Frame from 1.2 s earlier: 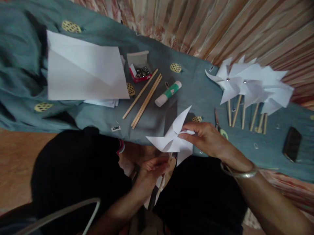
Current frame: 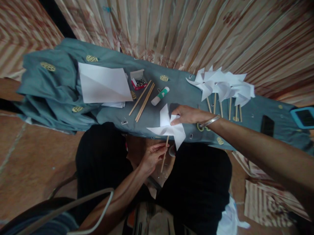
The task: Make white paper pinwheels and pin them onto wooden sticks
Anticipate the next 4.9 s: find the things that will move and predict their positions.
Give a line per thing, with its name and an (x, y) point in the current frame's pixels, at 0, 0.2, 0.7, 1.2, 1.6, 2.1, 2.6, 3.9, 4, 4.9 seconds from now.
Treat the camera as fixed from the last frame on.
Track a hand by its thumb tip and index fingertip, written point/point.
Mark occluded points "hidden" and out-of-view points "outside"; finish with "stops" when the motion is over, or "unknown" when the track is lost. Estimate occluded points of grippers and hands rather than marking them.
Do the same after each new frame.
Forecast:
left hand: (171, 148)/(169, 146) (171, 148)/(169, 145) (171, 147)/(170, 146) (171, 146)/(170, 145) (170, 146)/(170, 145) (170, 148)/(168, 146) (170, 147)/(169, 145) (170, 144)/(171, 151) (170, 144)/(170, 153) (170, 143)/(172, 149)

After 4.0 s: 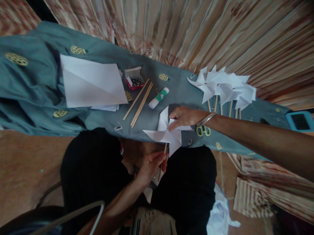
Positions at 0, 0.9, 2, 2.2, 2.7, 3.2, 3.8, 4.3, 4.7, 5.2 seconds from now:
left hand: (169, 154)/(168, 162) (168, 152)/(170, 157) (169, 152)/(169, 163) (170, 152)/(170, 162) (174, 153)/(175, 156) (169, 153)/(170, 158) (164, 151)/(165, 157) (168, 152)/(170, 158) stops
right hand: (169, 130)/(179, 126) (168, 130)/(175, 128) (168, 129)/(175, 127) (168, 129)/(174, 128) (169, 130)/(174, 128) (168, 130)/(173, 128) (168, 130)/(173, 128) (168, 130)/(172, 129) (168, 130)/(175, 129) (171, 131)/(177, 129)

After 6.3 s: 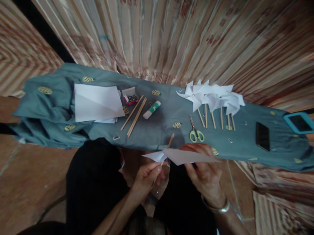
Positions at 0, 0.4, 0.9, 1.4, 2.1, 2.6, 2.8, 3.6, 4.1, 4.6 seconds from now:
white paper pinwheel: (172, 156) (176, 162) (179, 168) (178, 168) (165, 141) (160, 141) stops
wooden stick: (162, 164) (162, 173) (159, 177) (158, 178) (157, 163) (153, 167) stops
left hand: (164, 165)/(168, 173) (162, 171)/(162, 186) (160, 174)/(157, 191) (159, 174)/(158, 190) (159, 166)/(162, 164) (158, 167)/(160, 165) (158, 166)/(161, 165) (158, 167)/(160, 165) (159, 166)/(161, 165) (160, 165)/(161, 165)
right hand: (185, 157)/(180, 153) (190, 162)/(186, 156) (192, 168)/(187, 156) (193, 168)/(187, 158) (168, 141)/(169, 142) (162, 141)/(166, 143) (162, 141)/(167, 143) (162, 141)/(166, 141) stops

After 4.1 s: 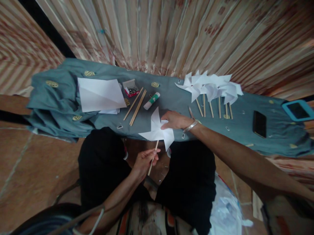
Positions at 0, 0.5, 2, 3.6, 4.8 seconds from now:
white paper pinwheel: (160, 129) (160, 129) (159, 129) (174, 157) (161, 130)
wooden stick: (155, 151) (156, 151) (155, 152) (150, 167) (156, 152)
left hand: (159, 150)/(161, 150) (160, 149)/(162, 150) (161, 151)/(161, 152) (154, 160)/(153, 166) (160, 152)/(162, 155)
right hand: (163, 129)/(165, 128) (162, 129)/(165, 128) (162, 129)/(164, 128) (188, 154)/(185, 146) (165, 129)/(167, 132)

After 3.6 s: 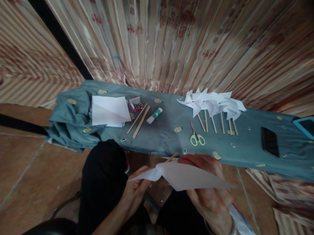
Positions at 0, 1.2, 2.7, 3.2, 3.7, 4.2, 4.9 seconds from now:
white paper pinwheel: (172, 174) (163, 145) (162, 142) (171, 128) (176, 101) (174, 102) (171, 102)
wooden stick: (150, 183) (157, 167) (158, 167) (168, 155) (170, 125) (168, 125) (166, 124)
left hand: (154, 176)/(153, 183) (161, 167)/(163, 170) (162, 166)/(164, 165) (173, 154)/(175, 153) (175, 125)/(176, 126) (173, 125)/(172, 125) (170, 125)/(169, 125)
right hand: (186, 172)/(182, 164) (167, 144)/(169, 146) (165, 138)/(167, 137) (186, 117)/(185, 115) (191, 112)/(190, 109) (181, 114)/(184, 110) (173, 115)/(174, 114)

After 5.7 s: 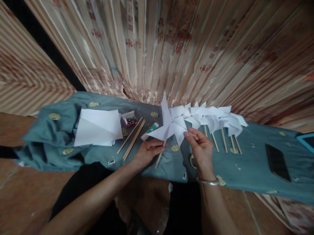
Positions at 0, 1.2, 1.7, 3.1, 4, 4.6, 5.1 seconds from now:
white paper pinwheel: (172, 121) (177, 126) (172, 122) (172, 121) (176, 107) (192, 114) (191, 116)
wooden stick: (163, 146) (165, 153) (164, 146) (164, 148) (178, 134) (198, 133) (197, 133)
left hand: (167, 149)/(168, 146) (170, 156)/(170, 152) (167, 150)/(169, 148) (167, 151)/(167, 149) (162, 142)/(162, 134) (140, 138)/(143, 133) (138, 140)/(141, 136)
right hand: (185, 134)/(187, 129) (190, 131)/(192, 126) (183, 135)/(185, 132) (170, 140)/(168, 140) (175, 144)/(176, 148) (196, 141)/(198, 143) (196, 141)/(200, 144)

